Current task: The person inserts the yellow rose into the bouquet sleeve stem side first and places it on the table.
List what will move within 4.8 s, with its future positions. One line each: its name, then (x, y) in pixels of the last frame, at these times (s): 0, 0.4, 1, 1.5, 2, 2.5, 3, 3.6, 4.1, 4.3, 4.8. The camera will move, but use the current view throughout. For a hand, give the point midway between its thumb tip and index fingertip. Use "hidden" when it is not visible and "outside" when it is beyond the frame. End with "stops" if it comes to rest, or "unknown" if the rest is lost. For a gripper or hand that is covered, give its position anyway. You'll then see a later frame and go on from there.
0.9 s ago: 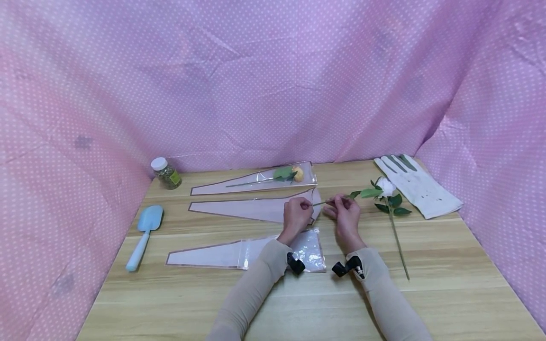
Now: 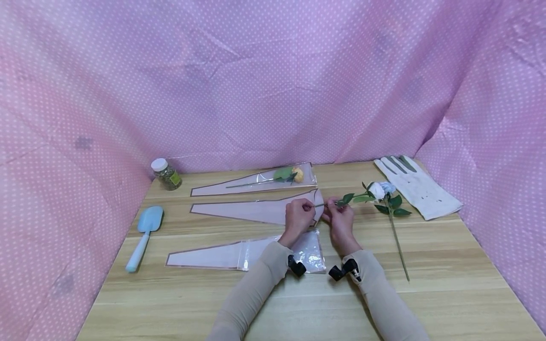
white rose: (347, 198) (347, 198) (347, 200) (347, 200) (342, 200) (337, 201) (334, 201) stops

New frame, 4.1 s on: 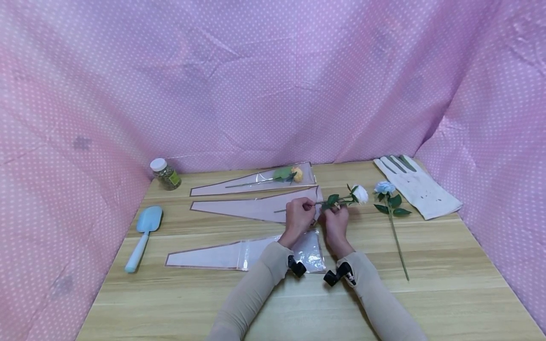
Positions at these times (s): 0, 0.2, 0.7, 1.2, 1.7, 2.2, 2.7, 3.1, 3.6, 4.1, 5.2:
left hand: (314, 207) (313, 207) (312, 207) (313, 207) (314, 207) (314, 208) (317, 207) (320, 209) (322, 209) (310, 194) (308, 208)
right hand: (326, 203) (327, 204) (336, 198) (337, 198) (332, 198) (326, 199) stops

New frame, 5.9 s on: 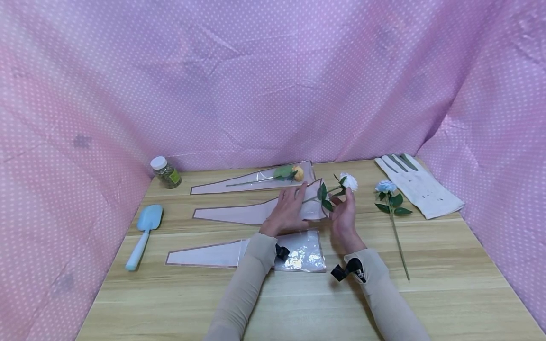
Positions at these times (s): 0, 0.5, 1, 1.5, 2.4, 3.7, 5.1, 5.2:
white rose: (322, 194) (323, 196) (321, 197) (317, 199) (313, 202) (310, 205) stops
right hand: (346, 186) (352, 184) (352, 182) (346, 183) (339, 189) (337, 196) (335, 201) (335, 200)

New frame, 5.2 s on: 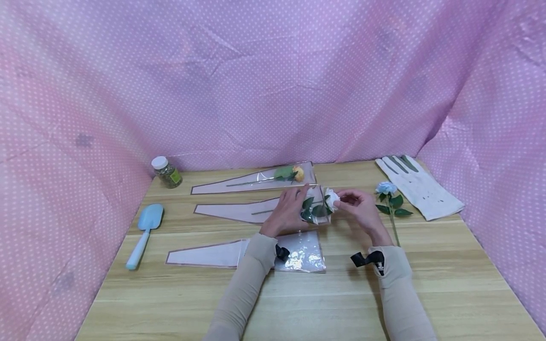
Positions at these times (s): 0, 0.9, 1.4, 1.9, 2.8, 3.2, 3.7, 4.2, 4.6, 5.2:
right hand: (336, 201) (333, 205) (331, 204) (327, 206) (325, 206) (324, 205) (323, 204) (319, 205) (319, 199) (322, 193)

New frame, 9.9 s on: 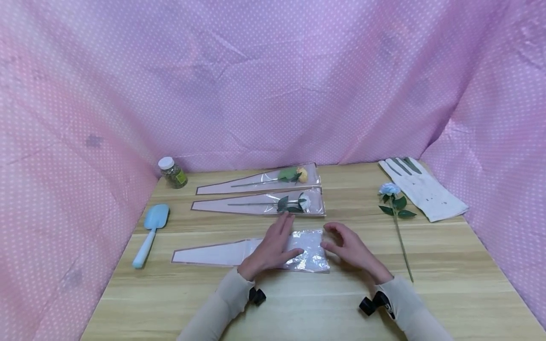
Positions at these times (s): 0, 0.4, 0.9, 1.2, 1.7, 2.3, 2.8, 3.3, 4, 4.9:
left hand: (296, 235) (296, 245) (299, 251) unknown
right hand: (323, 237) (319, 254) (318, 254) (317, 248) (312, 244) (321, 228) (325, 224) (325, 222) (321, 229) (315, 233)

